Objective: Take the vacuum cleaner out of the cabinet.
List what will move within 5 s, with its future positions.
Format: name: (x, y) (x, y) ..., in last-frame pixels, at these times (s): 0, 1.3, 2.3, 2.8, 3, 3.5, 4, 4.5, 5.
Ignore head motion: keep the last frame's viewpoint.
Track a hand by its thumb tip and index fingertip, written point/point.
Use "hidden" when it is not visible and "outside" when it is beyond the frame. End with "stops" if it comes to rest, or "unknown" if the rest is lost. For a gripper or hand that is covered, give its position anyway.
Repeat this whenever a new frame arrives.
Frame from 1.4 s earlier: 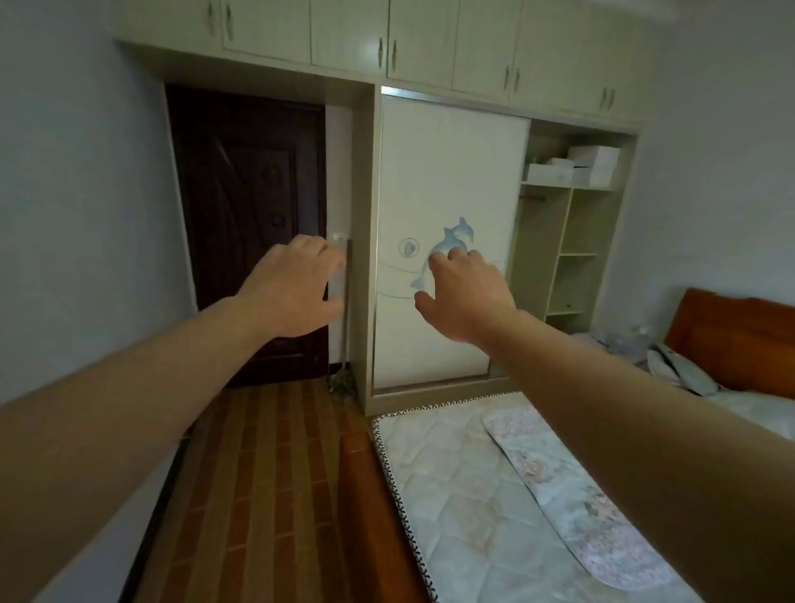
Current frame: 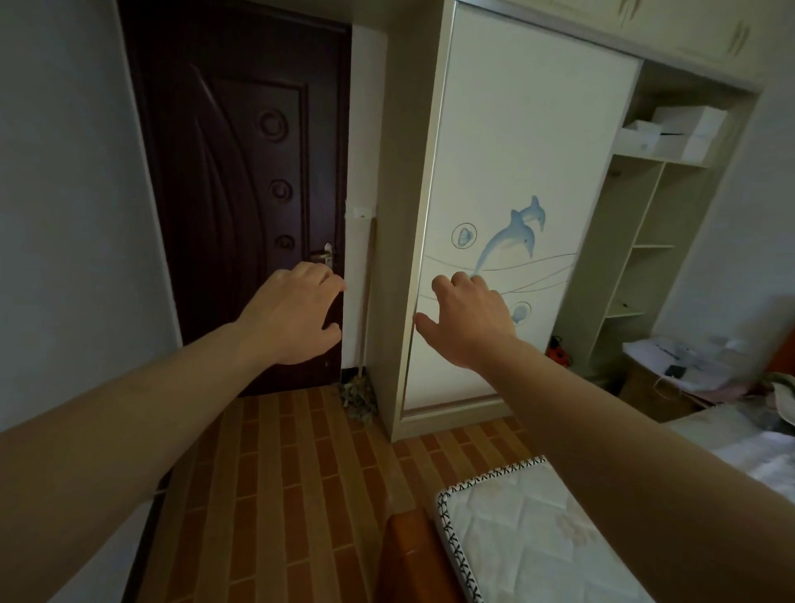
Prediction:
left hand: (340, 324)/(342, 283) (384, 234)/(392, 218) (465, 245)/(473, 236) (507, 255)/(515, 248) (533, 258)/(542, 251) (566, 268)/(573, 262) (586, 278)/(593, 274) (614, 283)/(615, 280) (615, 290)/(614, 287)
right hand: (417, 312)/(436, 292) (418, 235)/(432, 234) (486, 245)/(496, 244) (526, 254)/(539, 252) (552, 259)/(564, 256) (588, 268)/(597, 267) (613, 275)/(621, 276) (639, 279)/(645, 281) (638, 281)/(642, 283)

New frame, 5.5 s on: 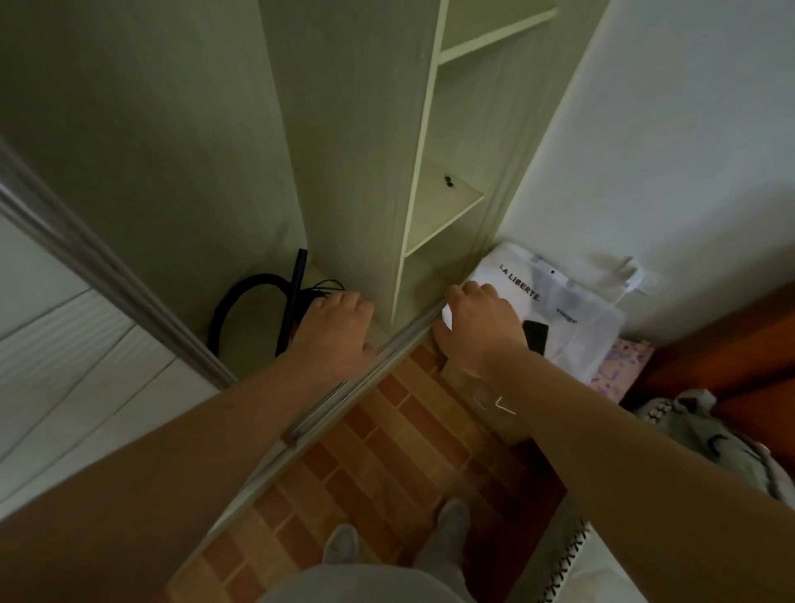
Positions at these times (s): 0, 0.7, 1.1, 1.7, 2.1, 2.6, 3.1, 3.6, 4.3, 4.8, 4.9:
left hand: (374, 344)/(366, 318) (362, 333)/(340, 308) (335, 319)/(315, 303) (317, 310)/(302, 293) (314, 325)/(299, 304) (298, 338)/(276, 323) (294, 335)/(275, 330) (293, 324)/(286, 330) (301, 320)/(297, 326) (303, 309)/(298, 317) (305, 308)/(301, 316)
right hand: (437, 313)/(449, 304) (414, 280)/(412, 269) (388, 259)/(389, 250) (369, 261)/(363, 251) (346, 290)/(344, 271) (329, 311)/(335, 283) (319, 320)/(320, 300) (312, 314)/(315, 302) (308, 312)/(309, 312) (313, 307)/(311, 303) (314, 305)/(313, 303)

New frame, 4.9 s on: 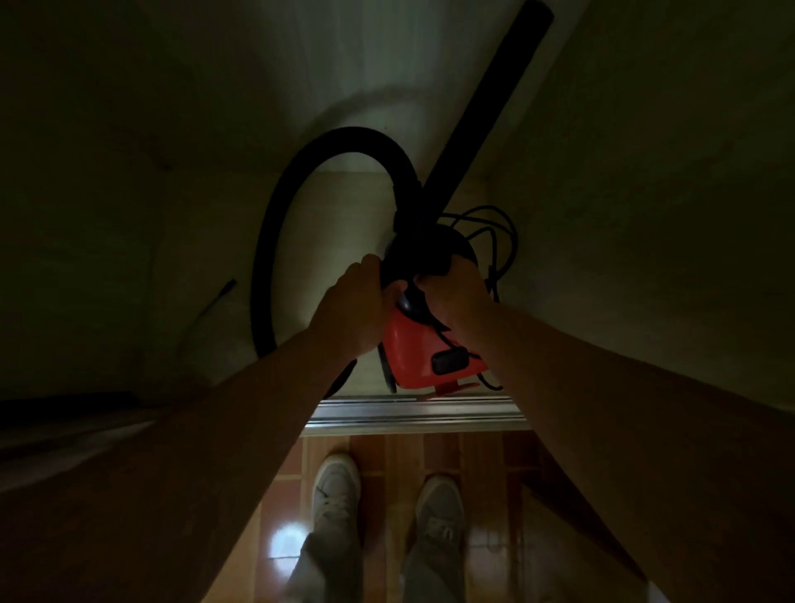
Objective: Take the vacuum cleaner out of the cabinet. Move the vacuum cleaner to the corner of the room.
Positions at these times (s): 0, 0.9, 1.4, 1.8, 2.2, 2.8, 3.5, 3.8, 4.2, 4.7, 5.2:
red and black vacuum cleaner: (429, 308) outside hidden hidden hidden hidden hidden hidden hidden hidden hidden
left hand: (398, 277)/(380, 284) outside/(360, 550) unknown
right hand: (421, 278)/(426, 269) outside/(606, 497) unknown

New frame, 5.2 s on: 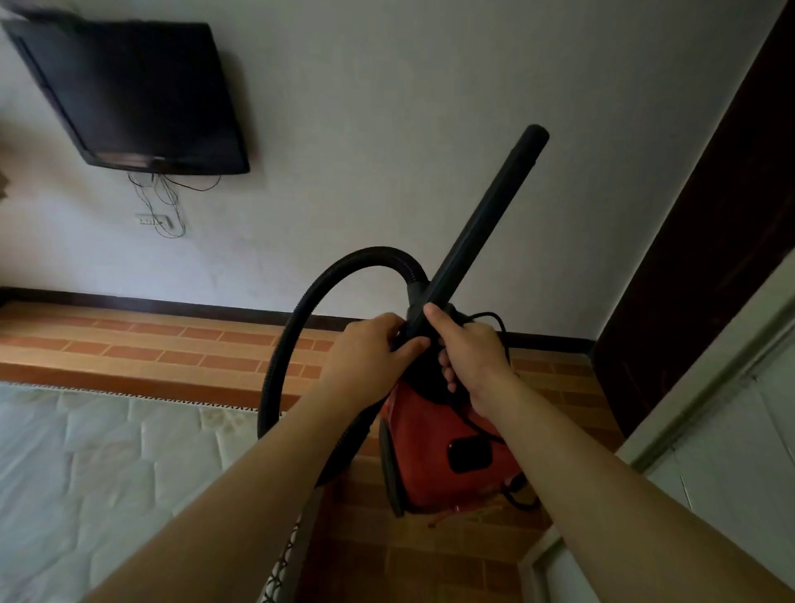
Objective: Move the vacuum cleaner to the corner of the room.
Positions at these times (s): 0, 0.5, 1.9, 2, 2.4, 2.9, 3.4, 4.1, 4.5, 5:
red and black vacuum cleaner: (445, 413) (459, 320) (360, 219) (345, 215) (298, 206) (252, 193) (187, 195) (96, 189) (49, 187) outside
left hand: (424, 336)/(409, 331) (432, 279)/(427, 268) (329, 205)/(317, 202) (315, 203)/(304, 199) (267, 197)/(256, 194) (222, 187)/(210, 185) (155, 188)/(143, 186) (62, 185)/(53, 185) (12, 183)/(2, 183) outside
right hand: (430, 302)/(428, 339) (441, 241)/(444, 269) (325, 178)/(334, 196) (311, 176)/(320, 193) (262, 170)/(273, 186) (214, 167)/(225, 181) (145, 168)/(155, 183) (52, 165)/(68, 180) outside/(18, 180) outside

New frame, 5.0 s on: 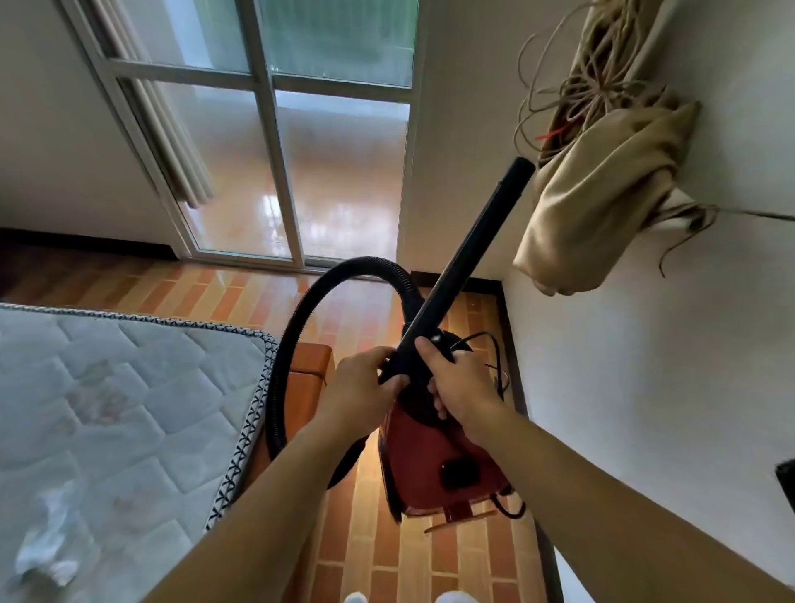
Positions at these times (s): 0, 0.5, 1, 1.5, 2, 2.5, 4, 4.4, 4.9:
red and black vacuum cleaner: (439, 431) (425, 299) (381, 229) (352, 188) (300, 168) (221, 158) (98, 135) (86, 136) (58, 145)
left hand: (403, 373)/(403, 352) (393, 268)/(391, 257) (354, 212)/(351, 206) (327, 176)/(322, 172) (273, 163)/(266, 162) (192, 150)/(183, 149) (74, 135)/(70, 135) (61, 134)/(58, 134) (45, 137)/(49, 137)
right hand: (421, 338)/(423, 376) (401, 240)/(406, 267) (358, 193)/(364, 209) (326, 162)/(334, 177) (270, 154)/(282, 169) (194, 147)/(206, 155) (72, 118)/(90, 133) (62, 119)/(83, 140) (58, 134)/(67, 145)

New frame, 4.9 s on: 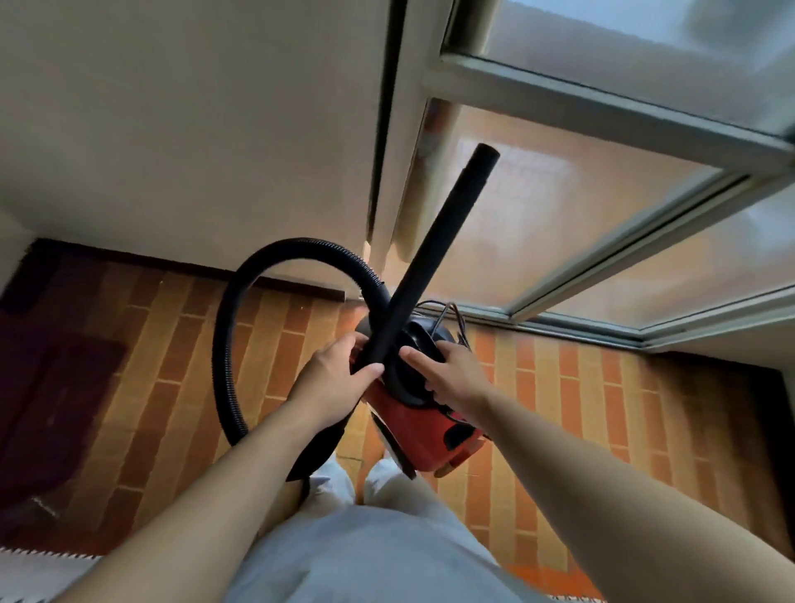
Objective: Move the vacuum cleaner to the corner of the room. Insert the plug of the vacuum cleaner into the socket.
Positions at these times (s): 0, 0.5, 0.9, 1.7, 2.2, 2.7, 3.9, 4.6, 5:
red and black vacuum cleaner: (420, 394) (443, 433) (406, 448) (338, 486) (324, 446) (319, 443) (300, 443) (300, 451) (300, 453)
left hand: (380, 362)/(373, 346) (411, 379)/(418, 359) (375, 375)/(393, 362) (347, 408)/(367, 399) (347, 399)/(360, 395) (339, 402)/(350, 401) (309, 421)/(321, 419) (316, 446)/(322, 439) (316, 458)/(321, 439)
right hand: (403, 349)/(416, 367) (436, 390)/(437, 400) (420, 424)/(418, 430) (354, 478)/(359, 488) (328, 451)/(328, 453) (319, 442)/(318, 449) (293, 438)/(295, 446) (307, 470)/(303, 463) (318, 478)/(309, 484)

